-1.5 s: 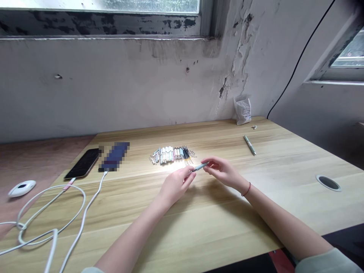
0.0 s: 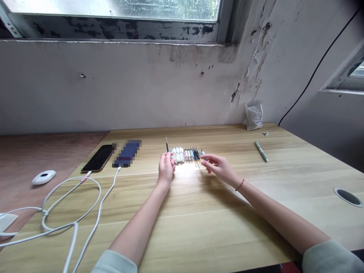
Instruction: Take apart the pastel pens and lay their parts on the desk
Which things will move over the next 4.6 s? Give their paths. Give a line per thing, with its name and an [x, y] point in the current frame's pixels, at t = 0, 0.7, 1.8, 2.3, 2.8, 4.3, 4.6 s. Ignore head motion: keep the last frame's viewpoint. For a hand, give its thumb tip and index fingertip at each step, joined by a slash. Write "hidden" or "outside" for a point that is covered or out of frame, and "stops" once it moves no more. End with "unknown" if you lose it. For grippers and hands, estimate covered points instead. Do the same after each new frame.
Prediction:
light blue pen grip section: [202, 155] [196, 152] [196, 154] [191, 155] hidden hidden hidden
black pen refill: [167, 146] [169, 146] [171, 146] [172, 146] [178, 149] [204, 138] [200, 152]
left hand: [171, 154]/[173, 156] [172, 154]/[175, 156] [173, 155]/[177, 157] [173, 154]/[177, 157] [179, 157]/[183, 161] [193, 166]/[194, 166] [197, 173]/[200, 170]
right hand: [203, 164]/[200, 159] [199, 157]/[194, 154] [197, 155]/[197, 159] [191, 158]/[192, 161] [188, 155]/[189, 151] [200, 143]/[199, 145] [198, 150]/[199, 151]

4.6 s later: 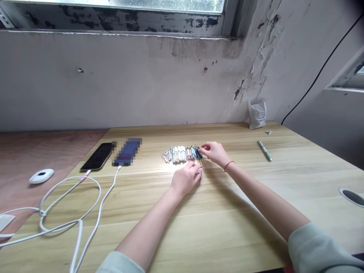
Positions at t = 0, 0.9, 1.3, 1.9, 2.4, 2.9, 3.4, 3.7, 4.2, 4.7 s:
light blue pen barrel: hidden [193, 168] [201, 158] [202, 158] [208, 158] [198, 160] [189, 151] [183, 154] stops
left hand: [200, 173]/[202, 169] [185, 155]/[191, 157] [193, 162]/[194, 161] [194, 164]/[197, 165] [167, 152]/[166, 147] [168, 155]/[171, 150] [171, 158]/[174, 151] [176, 164]/[178, 153] [177, 164]/[179, 155] [171, 164]/[175, 151]
right hand: [200, 149]/[201, 150] [193, 174]/[190, 169] [206, 159]/[206, 150] [209, 154]/[210, 149] [213, 155]/[214, 150] [203, 161]/[203, 158] [189, 154]/[187, 151] [184, 155]/[185, 155] [181, 160]/[182, 159] [191, 161]/[188, 159]

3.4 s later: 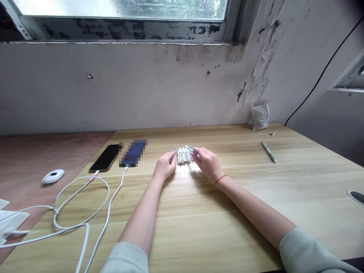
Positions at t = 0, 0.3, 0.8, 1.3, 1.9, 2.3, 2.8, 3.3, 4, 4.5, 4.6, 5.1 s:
light blue pen barrel: [193, 152] [188, 154] [186, 155] [186, 154] [186, 154] [186, 154] [186, 154] hidden hidden hidden hidden hidden
pastel green pen (barrel): [268, 152] [268, 152] [268, 152] [268, 152] [267, 149] [261, 147] [207, 165] [211, 172] [207, 171] [206, 172] [205, 171] hidden
left hand: [176, 158]/[179, 152] [181, 165]/[183, 153] [182, 165]/[184, 155] [176, 164]/[180, 152] [166, 157]/[168, 155] [169, 154]/[172, 151] [205, 170]/[204, 167] [211, 175]/[207, 178] [208, 173]/[205, 177] [209, 175]/[208, 173] [210, 174]/[208, 172] [212, 171]/[213, 173]
right hand: [194, 154]/[191, 152] [189, 156]/[189, 156] [186, 160]/[186, 159] [196, 161]/[193, 160] [271, 152]/[274, 150] [266, 153]/[266, 155] [213, 168]/[210, 167] [221, 172]/[219, 178] [216, 174]/[215, 171] [219, 170]/[218, 172] [219, 171]/[217, 169] [226, 165]/[222, 162]

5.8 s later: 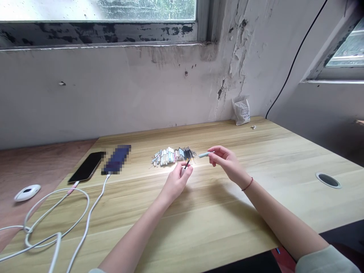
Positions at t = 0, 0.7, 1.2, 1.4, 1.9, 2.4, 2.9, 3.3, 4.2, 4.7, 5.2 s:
pastel green pen grip section: [204, 155] [196, 168] [196, 170] [195, 168] [194, 169] [194, 168] [190, 164] [193, 165] [195, 168] [196, 169] [198, 171]
black pen refill: [187, 165] [187, 167] [189, 171] [184, 166] [185, 167] [183, 165] [178, 163] [183, 164] [191, 166] [192, 167] [195, 169]
left hand: [191, 168]/[190, 168] [194, 170]/[188, 178] [193, 170]/[186, 181] [191, 167]/[185, 180] [191, 168]/[186, 181] [191, 165]/[186, 179] [189, 163]/[188, 172] [196, 167]/[194, 173] [193, 172]/[192, 177] [194, 172]/[192, 179] [195, 174]/[196, 177]
right hand: [210, 155]/[209, 153] [199, 169]/[198, 177] [198, 168]/[200, 179] [200, 169]/[196, 170] [198, 169]/[197, 169] [199, 170]/[196, 163] [199, 169]/[197, 166] [196, 172]/[194, 171] [202, 167]/[200, 169] [201, 172]/[201, 173] [202, 169]/[206, 178]

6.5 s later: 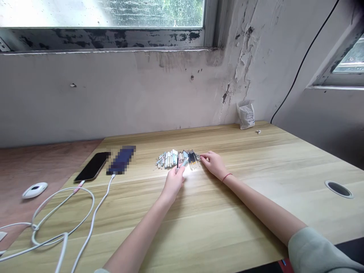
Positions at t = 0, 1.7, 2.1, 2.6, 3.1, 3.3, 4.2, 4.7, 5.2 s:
pastel green pen (barrel): hidden hidden hidden [181, 178] [184, 174] [189, 169] [194, 162] [195, 156] [191, 164]
black pen refill: [178, 162] [168, 158] [179, 165] [195, 155] [193, 157] hidden hidden hidden hidden
left hand: [186, 166]/[185, 165] [175, 163]/[176, 165] [184, 170]/[187, 170] [180, 163]/[184, 165] [178, 159]/[182, 162] [181, 161]/[183, 164] [191, 170]/[192, 170] [161, 160]/[164, 159] [159, 160]/[162, 157]
right hand: [202, 157]/[199, 157] [183, 162]/[183, 162] [181, 159]/[182, 165] [191, 151]/[199, 159] [191, 151]/[195, 163] [190, 172]/[190, 169] [196, 150]/[197, 150] [198, 149]/[200, 149] [193, 158]/[193, 157]

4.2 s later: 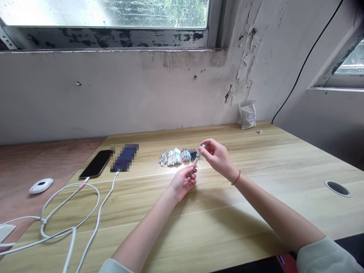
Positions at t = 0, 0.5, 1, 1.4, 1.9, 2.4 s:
pastel green pen (barrel): [197, 159] [198, 154] [194, 162] [189, 154] [175, 156] [173, 157]
left hand: [194, 167]/[195, 167] [164, 158]/[167, 157] [162, 158]/[164, 155] [162, 159]/[167, 155] [168, 163]/[171, 156] [171, 166]/[172, 160]
right hand: [200, 148]/[200, 148] [202, 147]/[202, 147] [196, 156]/[196, 155] [192, 156]/[192, 155] [176, 158]/[179, 161] [172, 161]/[175, 160]

